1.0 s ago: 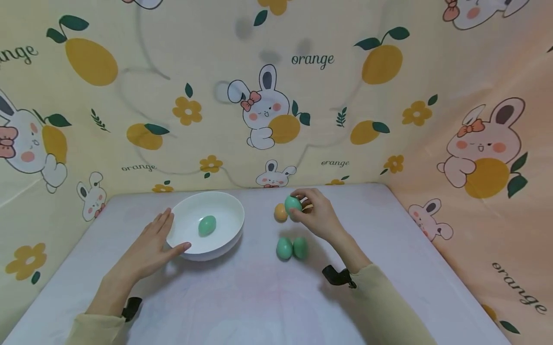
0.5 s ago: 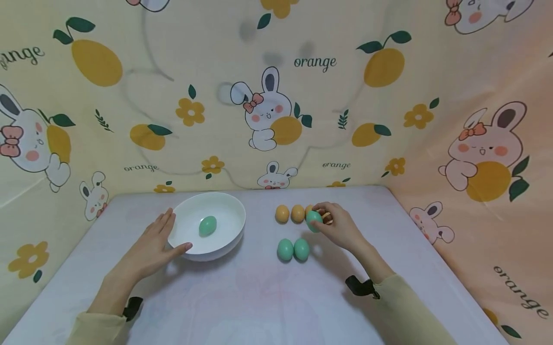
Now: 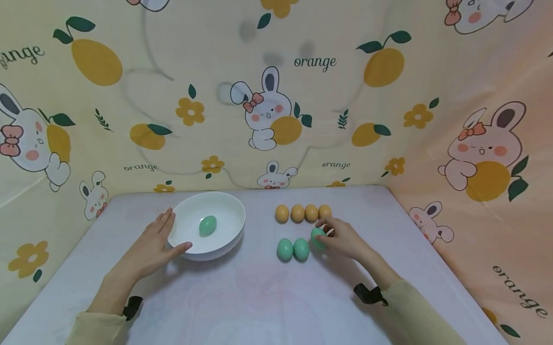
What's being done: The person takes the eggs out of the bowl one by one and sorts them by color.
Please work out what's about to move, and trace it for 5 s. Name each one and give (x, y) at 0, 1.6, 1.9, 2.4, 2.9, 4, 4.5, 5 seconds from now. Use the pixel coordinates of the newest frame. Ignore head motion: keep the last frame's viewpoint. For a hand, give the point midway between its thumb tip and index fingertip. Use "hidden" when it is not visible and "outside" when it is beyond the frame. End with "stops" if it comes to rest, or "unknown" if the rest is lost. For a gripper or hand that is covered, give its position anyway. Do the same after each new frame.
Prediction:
right hand: (321, 232) (319, 239) (320, 234) (306, 220) (279, 214) (219, 216) (212, 216) (207, 224)

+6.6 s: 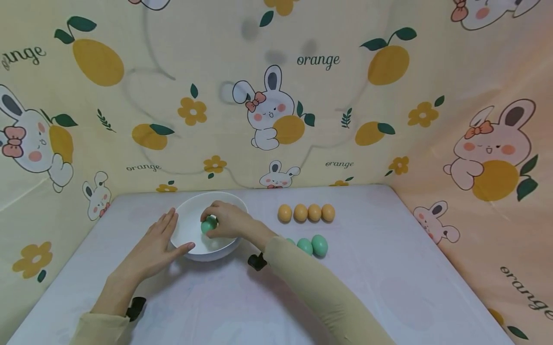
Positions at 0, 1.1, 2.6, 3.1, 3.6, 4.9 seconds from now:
green egg: (209, 225) (219, 221) (279, 206) (309, 208) (330, 218) hidden
right hand: (210, 229) (221, 223) (283, 209) (312, 211) (334, 219) unknown

